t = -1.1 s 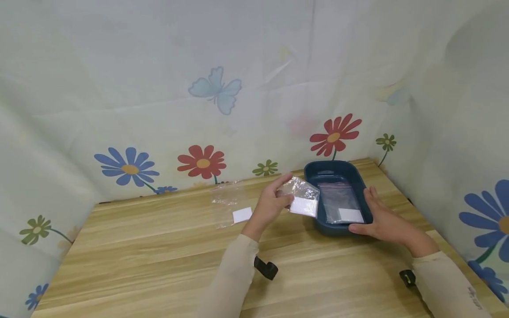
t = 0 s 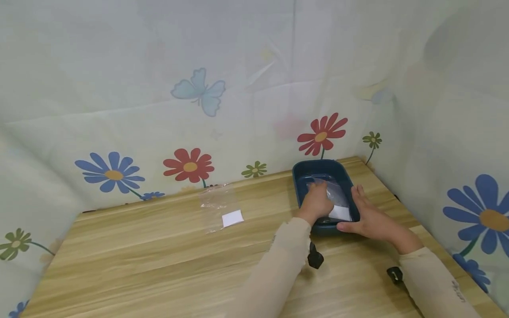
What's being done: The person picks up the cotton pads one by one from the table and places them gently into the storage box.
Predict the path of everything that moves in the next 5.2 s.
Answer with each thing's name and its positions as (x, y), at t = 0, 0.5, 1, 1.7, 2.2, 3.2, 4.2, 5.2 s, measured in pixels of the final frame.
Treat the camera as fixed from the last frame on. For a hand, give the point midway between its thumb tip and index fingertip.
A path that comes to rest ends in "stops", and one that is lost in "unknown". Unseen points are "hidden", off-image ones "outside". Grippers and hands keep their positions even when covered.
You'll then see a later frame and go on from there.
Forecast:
clear zip bag with white cotton pad: (221, 208) (221, 208) (221, 208) (221, 208) (222, 207) (231, 206) (226, 202) (309, 181)
left hand: (321, 191) (318, 196) (317, 193) (270, 184) (202, 204) (219, 201) (223, 204) (295, 178)

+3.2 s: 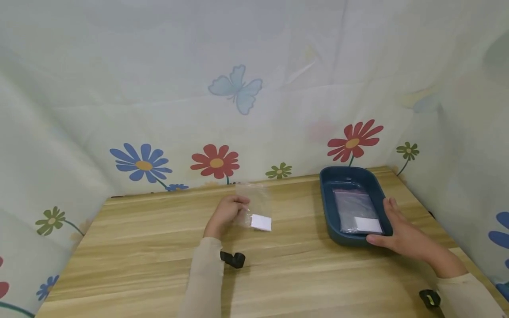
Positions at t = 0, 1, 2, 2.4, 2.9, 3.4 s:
clear zip bag with white cotton pad: (254, 206) (249, 201) (338, 188) (359, 201) (361, 204) (361, 205)
left hand: (242, 200) (246, 203) (324, 184) (348, 192) (345, 196) (343, 197)

